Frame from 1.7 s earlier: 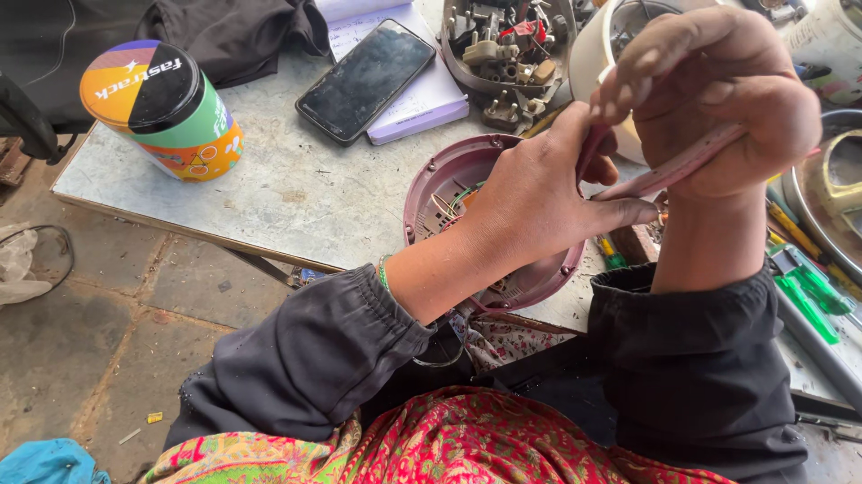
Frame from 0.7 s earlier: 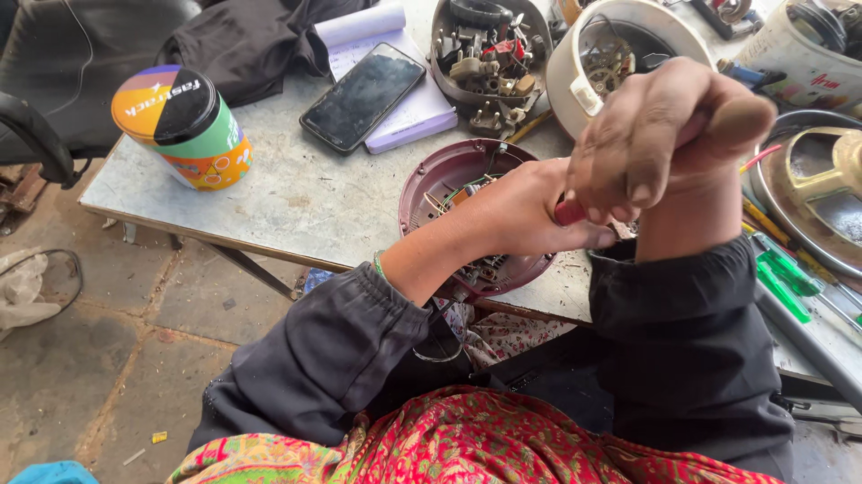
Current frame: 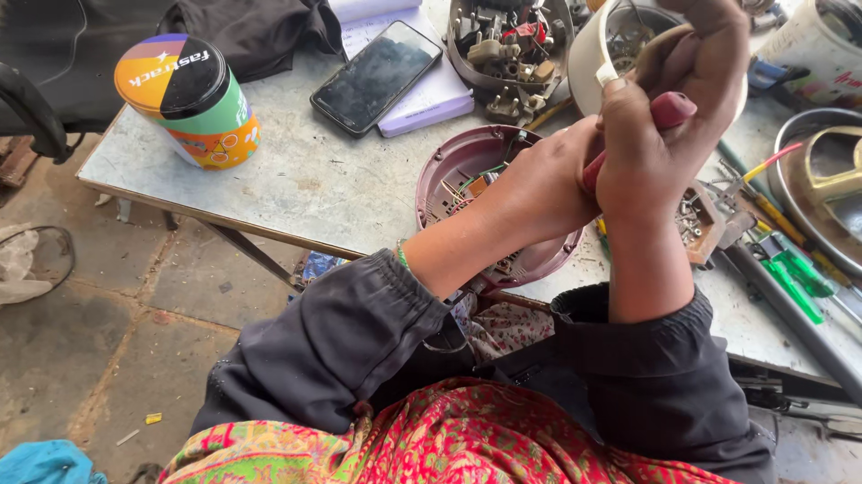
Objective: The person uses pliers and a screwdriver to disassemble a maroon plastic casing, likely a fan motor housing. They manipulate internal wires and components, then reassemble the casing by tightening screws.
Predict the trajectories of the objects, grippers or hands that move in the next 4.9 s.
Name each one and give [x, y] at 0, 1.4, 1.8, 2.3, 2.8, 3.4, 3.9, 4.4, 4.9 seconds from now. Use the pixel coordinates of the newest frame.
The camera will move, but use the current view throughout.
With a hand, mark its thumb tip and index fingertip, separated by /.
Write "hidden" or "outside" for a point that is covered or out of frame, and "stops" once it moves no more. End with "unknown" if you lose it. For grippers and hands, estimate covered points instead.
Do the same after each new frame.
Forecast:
pliers with maroon and pink handles: [598, 164] [594, 158] [598, 170] [610, 168] [618, 176] [639, 179] [639, 176] [640, 162] [604, 190]
left hand: [624, 191]/[612, 134] [620, 178]/[622, 118] [606, 213]/[618, 122] [607, 203]/[606, 119] [625, 208]/[627, 69] [644, 215]/[630, 154] [628, 219]/[636, 190] [627, 201]/[633, 185] [624, 214]/[631, 140]
right hand: [622, 91]/[672, 17] [601, 76]/outside [617, 85]/[673, 15] [625, 93]/outside [660, 59]/[646, 31] [700, 148]/[644, 108] outside/[644, 99] [840, 46]/[690, 64] [634, 124]/[623, 104]

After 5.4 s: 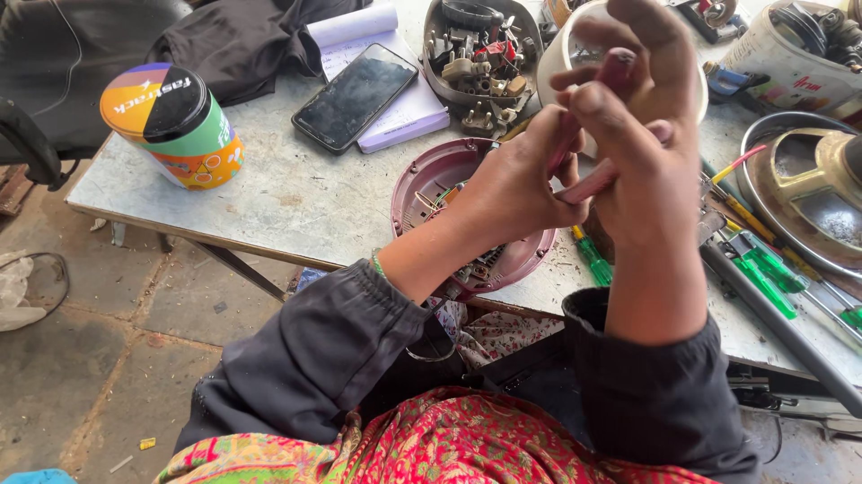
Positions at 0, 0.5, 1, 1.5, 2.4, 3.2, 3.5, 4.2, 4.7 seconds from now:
pliers with maroon and pink handles: [585, 167] [590, 175] [599, 175] [593, 170] [590, 149] [587, 186] [601, 185] [572, 169] [577, 173]
left hand: [592, 202]/[581, 132] [604, 205]/[572, 114] [600, 212]/[587, 180] [592, 213]/[602, 195] [582, 200]/[585, 162] [591, 219]/[576, 167] [594, 222]/[564, 200] [585, 190]/[578, 162] [582, 216]/[572, 144]
right hand: [605, 97]/[622, 16] [628, 58]/[598, 54] [639, 126]/[586, 137] [702, 69]/[604, 64] [548, 111]/[658, 48] [699, 61]/[613, 60] [682, 145]/[613, 135] [584, 118]/[641, 43] [603, 104]/[624, 29]

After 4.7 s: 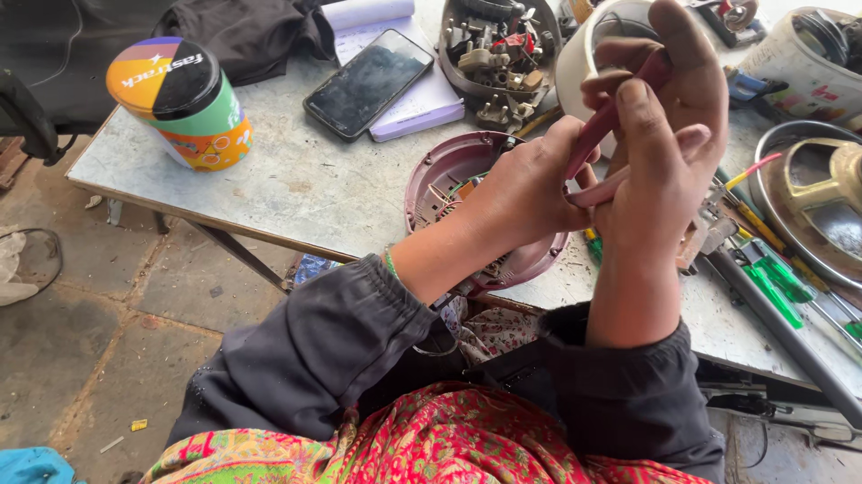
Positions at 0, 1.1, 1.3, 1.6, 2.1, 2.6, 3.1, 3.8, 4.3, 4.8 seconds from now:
pliers with maroon and pink handles: [593, 172] [602, 181] [603, 176] [597, 181] [608, 251] [618, 254] [632, 234] [620, 212] [611, 233] [594, 213]
round maroon plastic casing: [485, 208] [485, 208] [485, 208] [485, 208] [485, 242] stops
left hand: [593, 216]/[588, 143] [613, 228]/[589, 167] [613, 222]/[584, 160] [618, 223]/[587, 156] [601, 289]/[618, 216] [619, 290]/[627, 197] [605, 268]/[570, 250] [601, 251]/[615, 211] [603, 286]/[611, 222] [604, 271]/[600, 227]
right hand: [628, 103]/[652, 29] [651, 115]/[671, 38] [662, 116]/[686, 32] [667, 97]/[646, 31] [671, 165]/[659, 118] [670, 208]/[648, 194] [800, 190]/[638, 173] [598, 207]/[714, 117] [636, 214]/[693, 107] [643, 171]/[626, 127]

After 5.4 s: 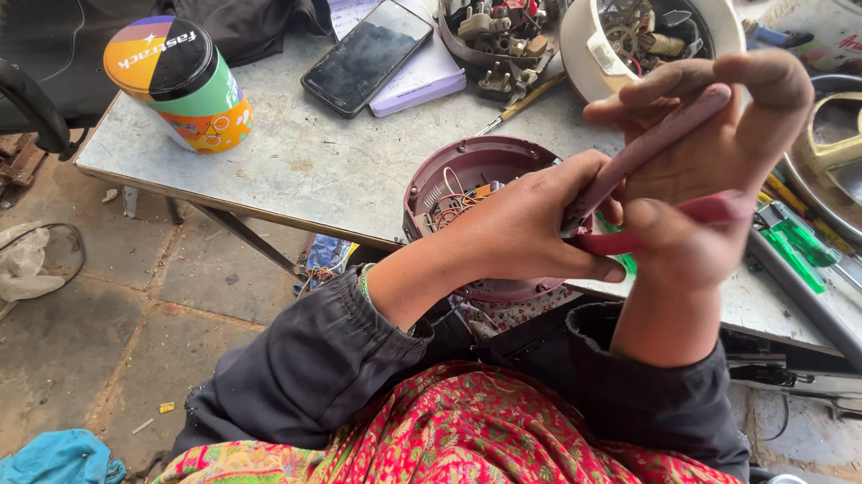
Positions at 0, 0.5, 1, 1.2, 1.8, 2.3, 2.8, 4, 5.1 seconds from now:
pliers with maroon and pink handles: [614, 212] [610, 222] [619, 199] [631, 184] [613, 197] [627, 216] [616, 213] [626, 198] [799, 242]
left hand: [616, 277]/[617, 197] [612, 268]/[604, 209] [617, 241]/[623, 199] [603, 228]/[617, 200] [609, 254]/[595, 219] [613, 269]/[603, 232] [614, 272]/[597, 211] [617, 245]/[616, 205] [627, 238]/[632, 174]
right hand: [638, 199]/[747, 63] [665, 178]/[665, 101] [657, 161]/[683, 102] [622, 186]/[712, 125] [676, 196]/[760, 17] [832, 157]/[621, 109] [643, 195]/[722, 102] [724, 177]/[780, 74] [843, 191]/outside

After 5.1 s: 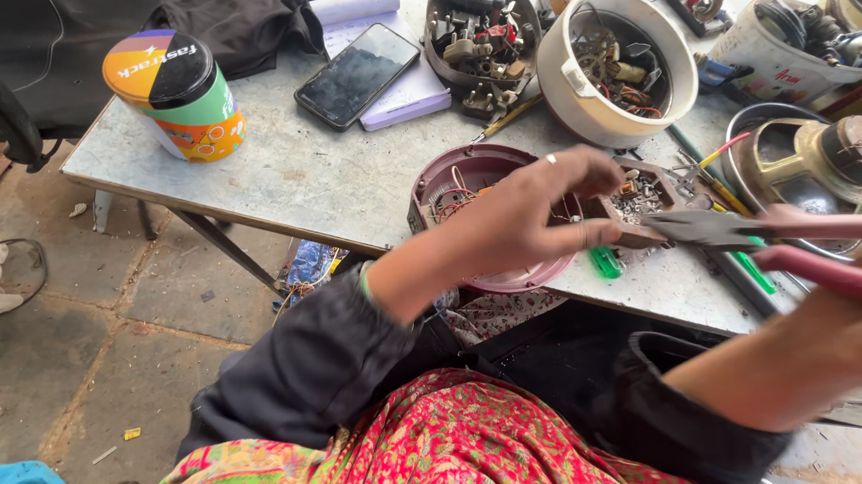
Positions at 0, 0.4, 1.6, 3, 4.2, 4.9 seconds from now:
pliers with maroon and pink handles: [768, 239] hidden [728, 170] stops
round maroon plastic casing: [490, 218] [505, 219] [458, 176] [459, 182] [463, 195] [467, 194]
green-handled screwdriver with yellow collar: [601, 255] [601, 255] [601, 255] [512, 300] [541, 307] [528, 312]
left hand: [617, 238]/[620, 182] [509, 288]/[510, 279] [476, 271]/[460, 224] [456, 271]/[439, 250] [452, 289]/[445, 255] [459, 286]/[454, 256]
right hand: [803, 196]/[857, 174] [679, 171]/[727, 151] [469, 231]/[474, 212] [531, 314]/[492, 294] [529, 340]/[514, 286] [537, 328]/[497, 303]

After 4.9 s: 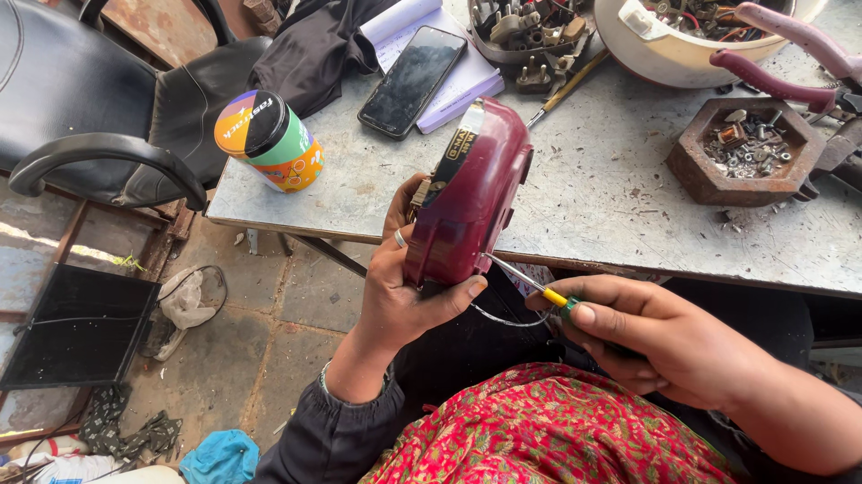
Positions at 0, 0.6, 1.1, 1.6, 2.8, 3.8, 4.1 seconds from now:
green-handled screwdriver with yellow collar: [560, 301] [564, 290] [554, 298] [577, 292] [564, 311] stops
right hand: [581, 317]/[540, 294] [571, 302]/[540, 278] [562, 316]/[522, 271] [601, 299]/[567, 282] [590, 291]/[542, 318] [591, 301]/[546, 324] [587, 299]/[545, 321]

